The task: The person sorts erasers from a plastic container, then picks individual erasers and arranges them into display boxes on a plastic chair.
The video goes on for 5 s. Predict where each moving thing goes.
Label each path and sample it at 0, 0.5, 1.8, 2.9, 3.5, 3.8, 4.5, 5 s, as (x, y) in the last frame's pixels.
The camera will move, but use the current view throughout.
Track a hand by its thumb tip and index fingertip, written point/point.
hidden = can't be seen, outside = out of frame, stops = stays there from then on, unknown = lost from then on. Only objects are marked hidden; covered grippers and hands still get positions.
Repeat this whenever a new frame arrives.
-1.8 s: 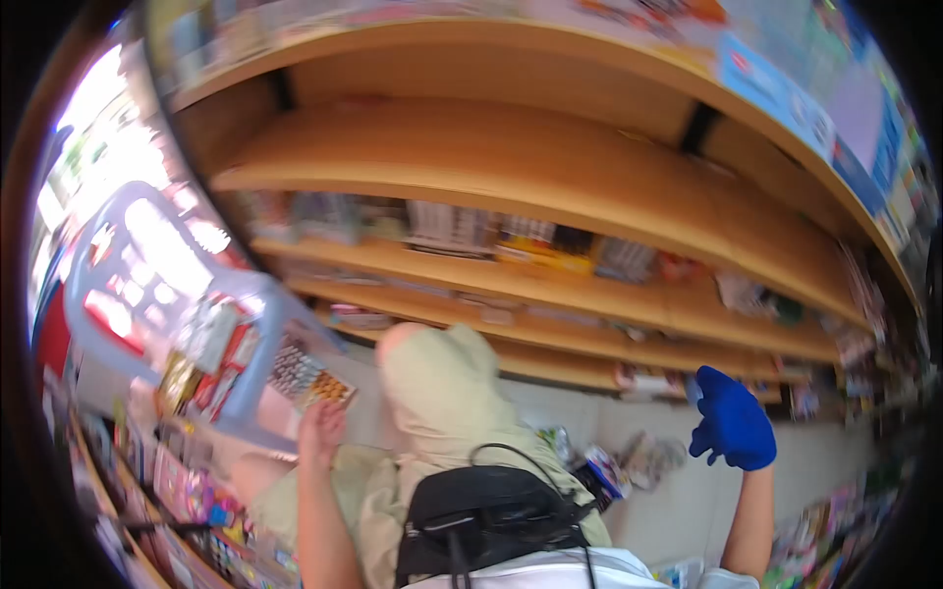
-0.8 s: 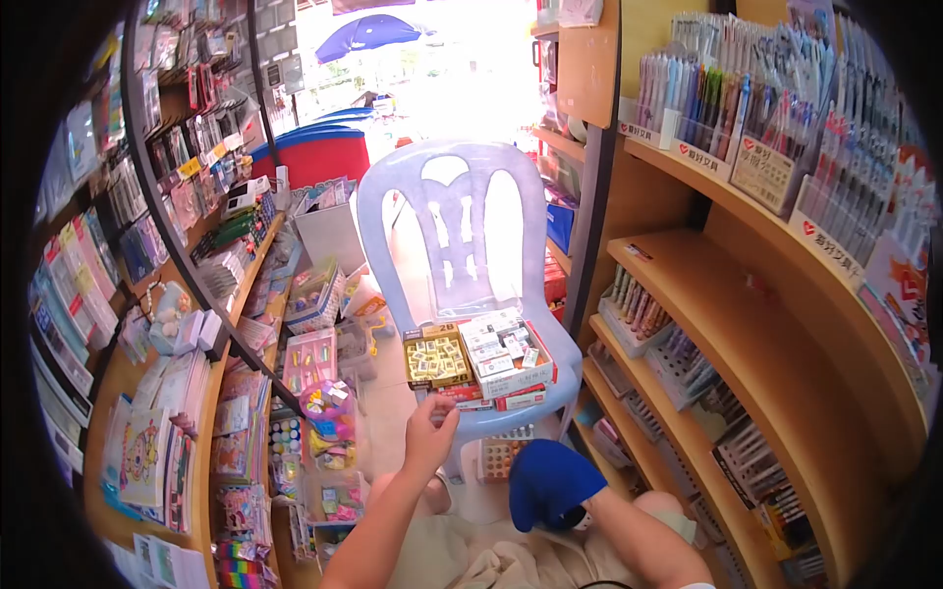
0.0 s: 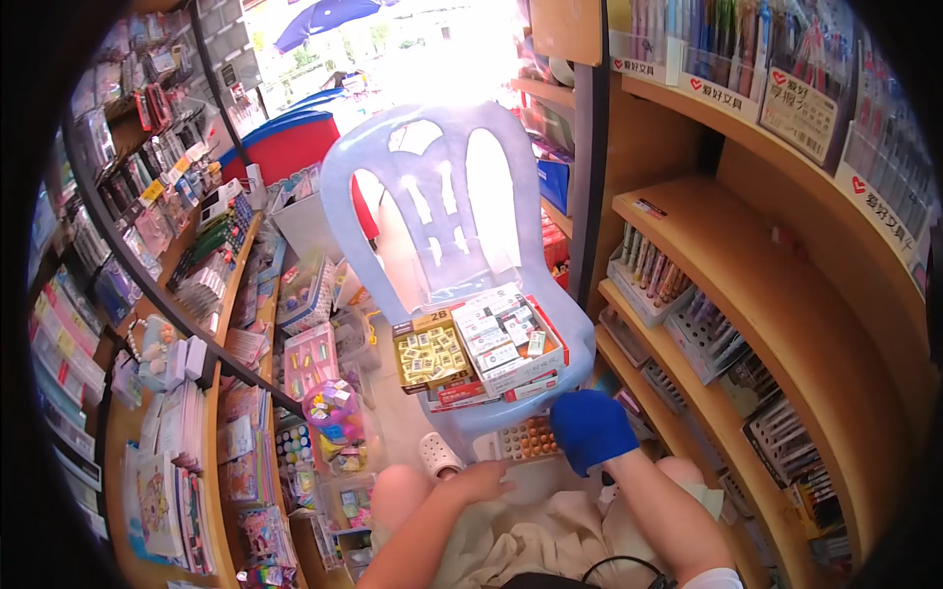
blue cleaning cloth: (591, 428) (592, 455) (617, 394) (591, 365) (613, 411) (622, 405) (619, 408) (621, 398)
green and white eraser: (536, 343) (536, 343) (536, 343) (534, 330) (576, 372) (597, 393) (589, 381) (598, 390)
left hand: (517, 484)/(509, 462) (487, 476)/(480, 465) (519, 430)/(519, 421) (532, 346)/(528, 315) (586, 415)/(591, 372) (593, 413)/(599, 367) (588, 396)/(593, 356) (594, 405)/(601, 362)
right hand: (566, 427)/(565, 420) (566, 466)/(568, 447) (600, 382)/(602, 384) (562, 374)/(559, 358) (578, 417)/(575, 388) (604, 379)/(597, 374) (585, 409)/(588, 391) (580, 396)/(582, 371)

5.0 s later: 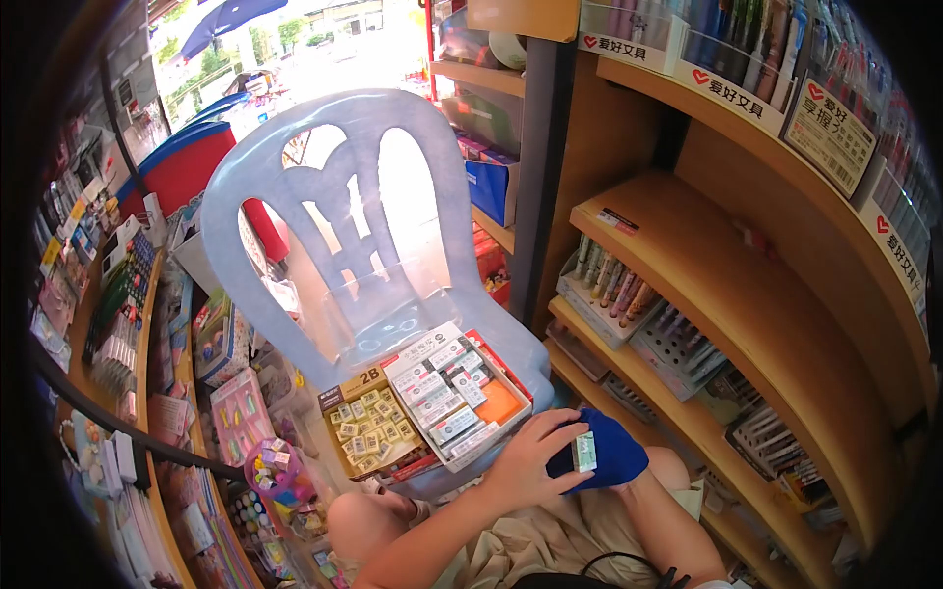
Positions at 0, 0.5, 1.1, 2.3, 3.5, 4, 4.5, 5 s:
blue cleaning cloth: (610, 452) (580, 439) (579, 438) (579, 446) (607, 455) (616, 449) (621, 460) (595, 453)
white sleeved eraser: hidden hidden hidden (550, 452) hidden (592, 445) (598, 445) (408, 321)
left hand: (585, 470)/(587, 424) (385, 326)/(359, 299) (444, 440)/(443, 416) (554, 460)/(567, 402) (584, 461)/(587, 412) (591, 466)/(593, 419) (594, 475)/(600, 419) (431, 339)/(385, 306)
right hand: (563, 458)/(558, 426) (547, 428)/(541, 440) (540, 439)/(544, 444) (533, 425)/(539, 414) (577, 441)/(564, 417) (573, 434)/(572, 421) (561, 483)/(567, 456) (600, 407)/(584, 424)

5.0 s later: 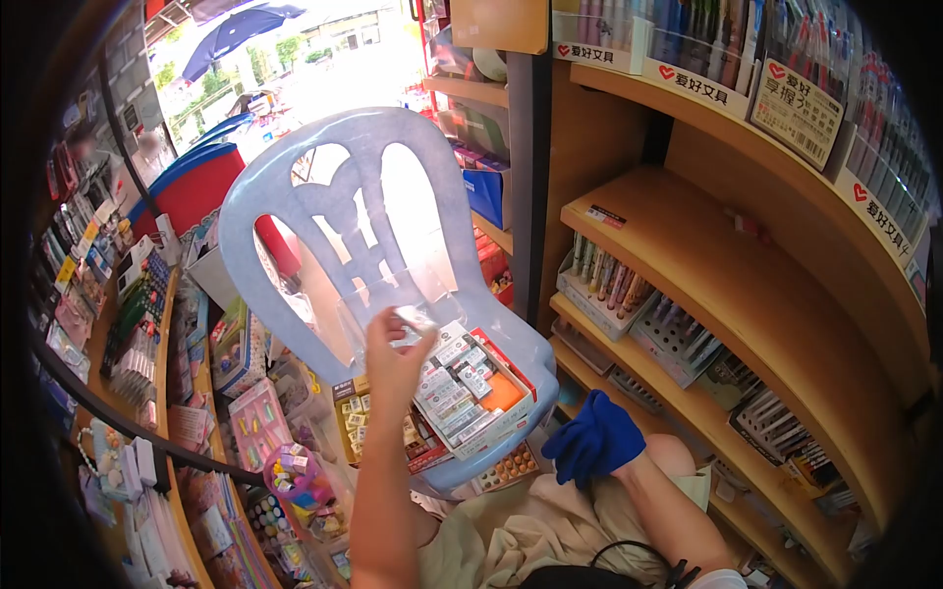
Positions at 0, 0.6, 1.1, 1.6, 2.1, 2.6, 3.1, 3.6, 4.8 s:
blue cleaning cloth: (595, 439) (576, 438) (595, 453) (596, 440) (589, 449) (595, 445) (580, 444) (569, 443) (591, 454)
black and white eraser: hidden hidden hidden (565, 442) (555, 426) (503, 397) (453, 367) (410, 339) (410, 339)
left hand: (435, 335)/(392, 307) (485, 397)/(466, 349) (566, 465)/(575, 421) (566, 448)/(569, 408) (563, 440)/(558, 405) (569, 457)/(572, 436) (437, 361)/(420, 342) (463, 407)/(451, 391) (567, 466)/(571, 419)
right hand: (598, 394)/(584, 410) (581, 391)/(557, 402) (551, 476)/(540, 445) (555, 450)/(545, 423) (553, 471)/(555, 430) (549, 476)/(544, 433) (567, 470)/(556, 432) (547, 480)/(536, 439) (550, 474)/(541, 435)

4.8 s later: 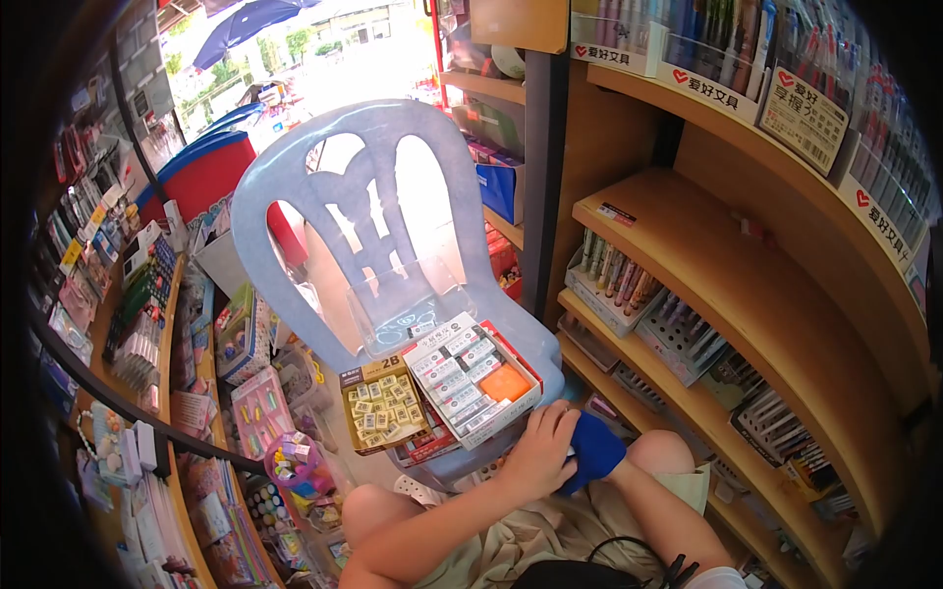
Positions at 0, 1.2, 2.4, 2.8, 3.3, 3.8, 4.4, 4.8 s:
white sleeved eraser: hidden hidden (571, 436) (575, 444) (562, 433) (570, 426) (572, 420) (515, 382)
left hand: (572, 459)/(578, 411) (433, 332)/(399, 300) (576, 456)/(565, 430) (582, 455)/(568, 433) (572, 444)/(553, 422) (577, 450)/(560, 400) (566, 423)/(559, 401) (418, 329)/(398, 307)
right hand: (554, 467)/(547, 427) (570, 475)/(554, 470) (560, 432)/(563, 418) (574, 409)/(569, 410) (557, 423)/(556, 414) (576, 405)/(564, 403) (574, 409)/(571, 411) (578, 406)/(570, 413)

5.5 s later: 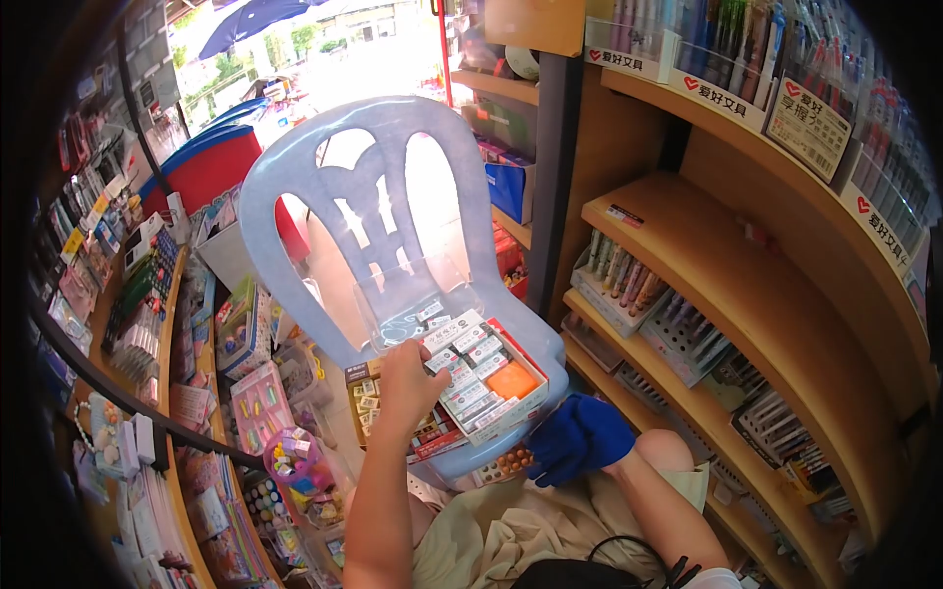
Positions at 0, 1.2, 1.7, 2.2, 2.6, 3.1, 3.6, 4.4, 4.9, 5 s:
blue cleaning cloth: (582, 437) (607, 432) (593, 442) (602, 440) (588, 440) (580, 443) (583, 443) (608, 430) (599, 440) (598, 439)
white sleeved eraser: hidden (586, 437) (582, 435) (578, 434) (537, 392) hidden hidden hidden hidden hidden
white sleeved eraser: hidden hidden hidden hidden hidden hidden hidden (589, 438) (571, 410) (574, 405)
left hand: (443, 373)/(425, 364) (589, 456)/(584, 417) (562, 450)/(568, 404) (576, 447)/(581, 400) (547, 403)/(530, 355) (468, 351)/(453, 329) (467, 357)/(453, 343) (592, 448)/(589, 418) (581, 444)/(571, 397) (582, 446)/(574, 397)
right hand: (579, 404)/(564, 419) (574, 418)/(573, 413) (557, 463)/(541, 436) (557, 474)/(553, 416) (560, 461)/(546, 458) (557, 461)/(541, 451) (563, 471)/(552, 462) (570, 431)/(571, 413) (560, 463)/(557, 424) (563, 438)/(562, 413)

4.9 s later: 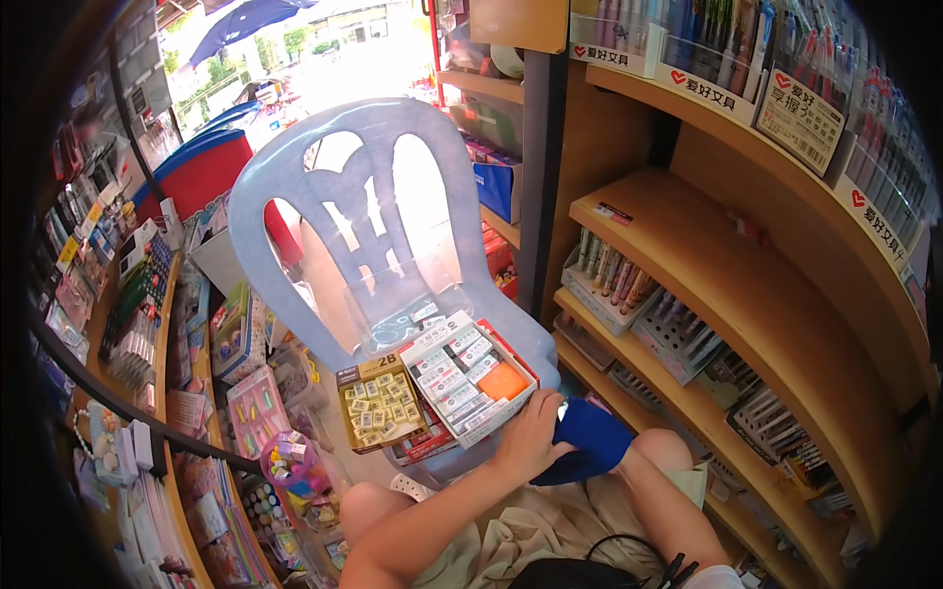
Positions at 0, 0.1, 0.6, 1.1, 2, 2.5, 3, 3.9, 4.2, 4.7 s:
blue cleaning cloth: (591, 440) (589, 439) (592, 441) (601, 430) (580, 430) (575, 430) (572, 430) (572, 430) (572, 431) (592, 444)
white sleeved eraser: (561, 411) (564, 405) (559, 410) (571, 423) (424, 315) stops
white sleeved eraser: hidden hidden hidden hidden hidden hidden hidden (478, 378) (523, 383) (573, 409)
left hand: (573, 444)/(561, 398) (573, 446)/(564, 398) (566, 444)/(561, 394) (579, 441)/(567, 390) (476, 421)/(477, 404) (460, 434)/(508, 397) (459, 436)/(506, 395) (480, 416)/(499, 359) (520, 412)/(518, 355) (564, 452)/(572, 401)
right hand: (552, 464)/(548, 424) (554, 438)/(553, 414) (552, 464)/(545, 428) (563, 437)/(578, 411) (561, 428)/(551, 413) (552, 443)/(548, 413) (553, 444)/(556, 410) (550, 443)/(543, 416) (547, 470)/(529, 424) (553, 459)/(547, 427)

